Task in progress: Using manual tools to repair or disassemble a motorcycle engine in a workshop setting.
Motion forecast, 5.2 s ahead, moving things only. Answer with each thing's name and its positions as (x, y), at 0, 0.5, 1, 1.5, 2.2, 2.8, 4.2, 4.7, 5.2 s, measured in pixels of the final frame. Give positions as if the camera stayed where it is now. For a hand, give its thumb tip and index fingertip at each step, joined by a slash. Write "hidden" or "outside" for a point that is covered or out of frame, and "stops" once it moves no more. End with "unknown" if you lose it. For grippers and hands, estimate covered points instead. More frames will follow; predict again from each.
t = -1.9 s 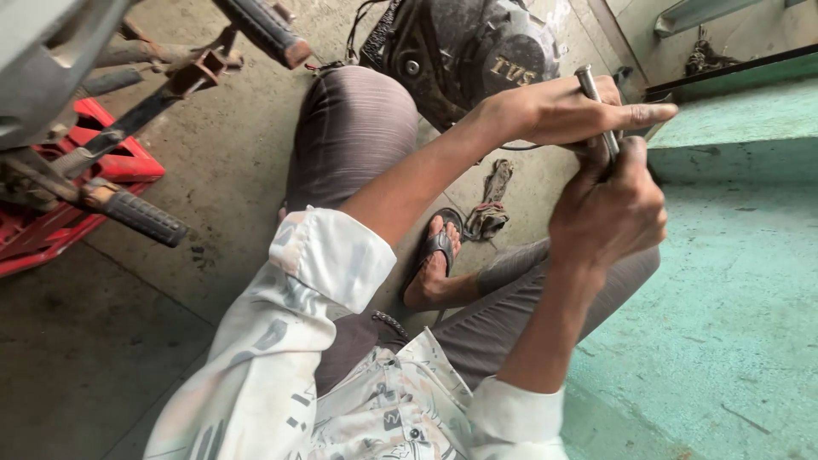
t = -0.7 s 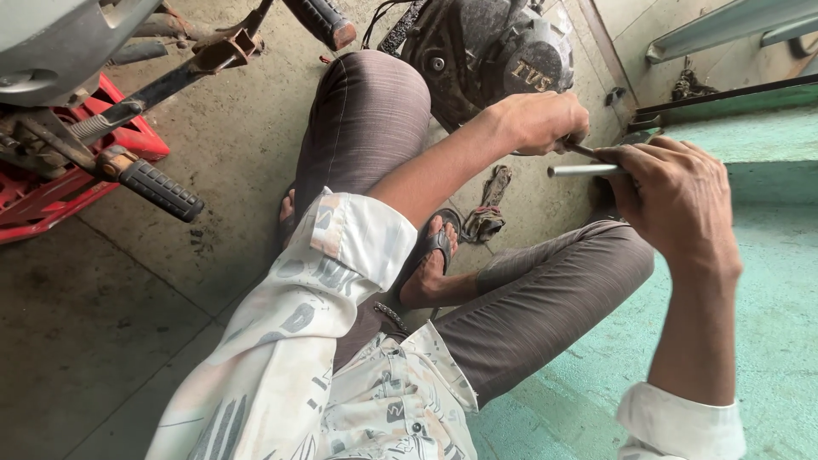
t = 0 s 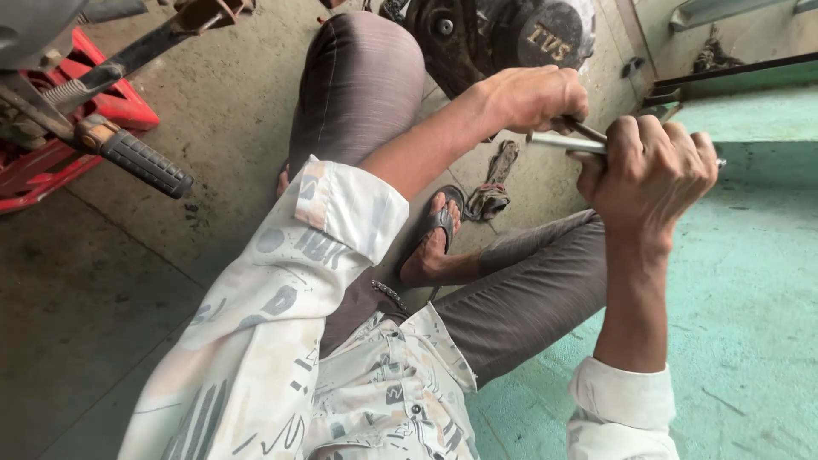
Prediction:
metal T-handle socket wrench: (593, 135) (587, 139) (603, 130) (601, 136) (577, 153) (580, 133) (621, 137) (630, 129) (623, 135)
left hand: (562, 125)/(571, 125) (556, 125)/(573, 129) (569, 140)/(571, 119) (568, 141)/(572, 129) (552, 148)/(557, 143) (553, 133)/(554, 126) (601, 128)/(603, 118) (606, 108)/(600, 110) (601, 122)/(595, 123)
right hand: (592, 138)/(621, 165) (603, 152)/(616, 149) (631, 143)/(637, 144) (625, 147)/(632, 149) (592, 168)/(593, 145) (623, 119)/(616, 147) unknown

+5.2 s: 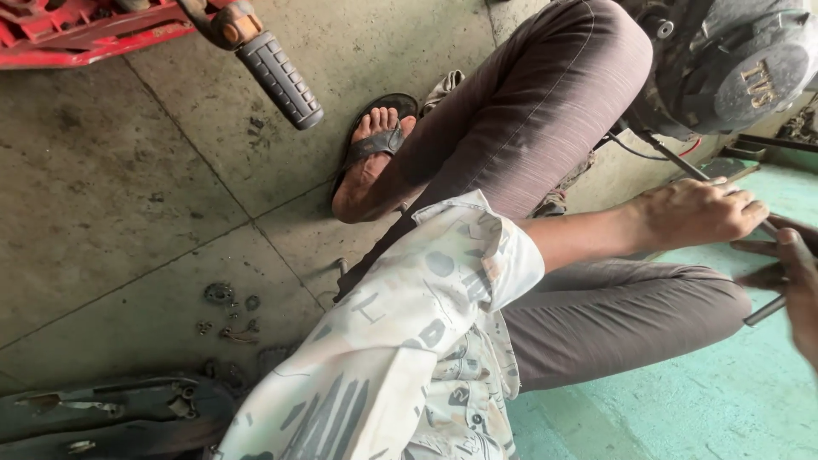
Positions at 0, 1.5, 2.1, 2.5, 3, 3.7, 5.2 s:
metal T-handle socket wrench: (764, 226) (747, 191) (714, 206) (712, 202) (716, 182) (714, 151) (733, 207)
left hand: (744, 203)/(738, 202) (721, 173)/(719, 168) (718, 164)/(720, 162) (690, 164)/(702, 163) (697, 152)/(694, 141) (692, 130)/(702, 115) (705, 178)/(717, 167)

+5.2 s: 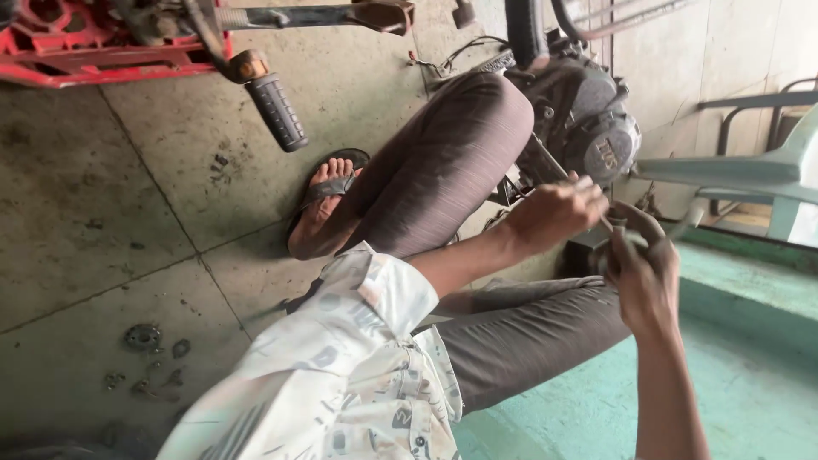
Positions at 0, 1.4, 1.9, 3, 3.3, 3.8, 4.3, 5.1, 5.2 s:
metal T-handle socket wrench: (606, 224) (610, 255) (624, 248) (675, 247) (677, 244) (680, 239) (722, 233) (695, 242) (691, 237)
left hand: (587, 206)/(593, 198) (591, 243)/(614, 235) (600, 242)/(626, 230) (647, 232)/(668, 221) (646, 230)/(668, 220) (653, 227)/(674, 217) (672, 241)/(713, 230) (673, 227)/(671, 229) (673, 231)/(663, 229)
right hand: (618, 230)/(609, 216) (628, 280)/(624, 257) (641, 259)/(641, 245) (686, 265)/(691, 249) (690, 260)/(694, 244) (699, 266)/(697, 239) (733, 225)/(728, 231) (717, 257)/(724, 261) (710, 253)/(714, 272)

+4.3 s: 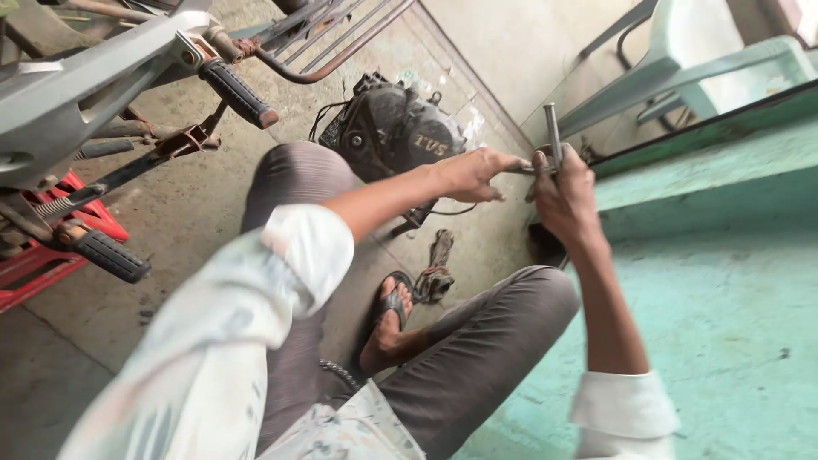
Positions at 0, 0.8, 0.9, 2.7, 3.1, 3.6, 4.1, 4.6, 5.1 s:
metal T-handle socket wrench: (534, 166) (527, 184) (523, 181) (531, 180) (539, 183) (537, 172) (535, 183) (529, 175) (525, 176)
left hand: (508, 194)/(530, 168) (510, 180)/(515, 181) (514, 182)/(510, 184) (520, 174)/(513, 173) (518, 174)/(515, 177) (511, 167)/(508, 170) stops
right hand: (530, 158)/(537, 163) (537, 189)/(550, 188) (532, 188)/(550, 201) unknown

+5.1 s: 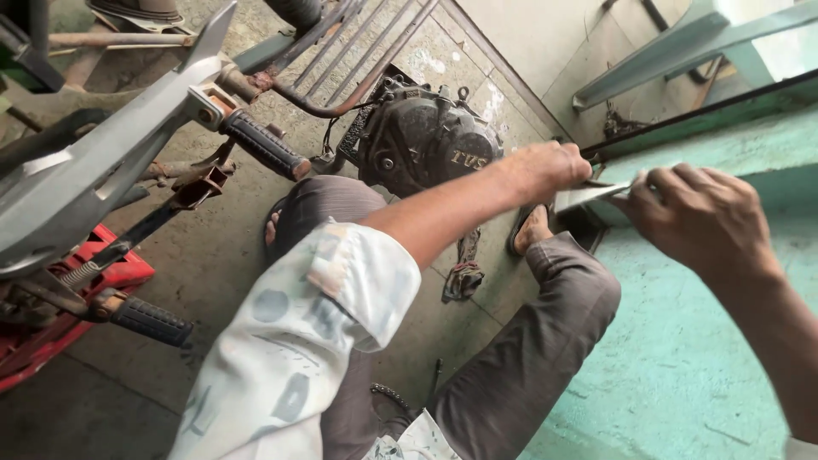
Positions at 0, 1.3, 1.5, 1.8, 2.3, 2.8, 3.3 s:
right hand: (616, 193)/(655, 207) (628, 188)/(652, 193) (621, 198)/(614, 180) (622, 181)/(648, 188) (637, 183)/(664, 197) (628, 179)/(655, 189) (621, 183)/(655, 208)

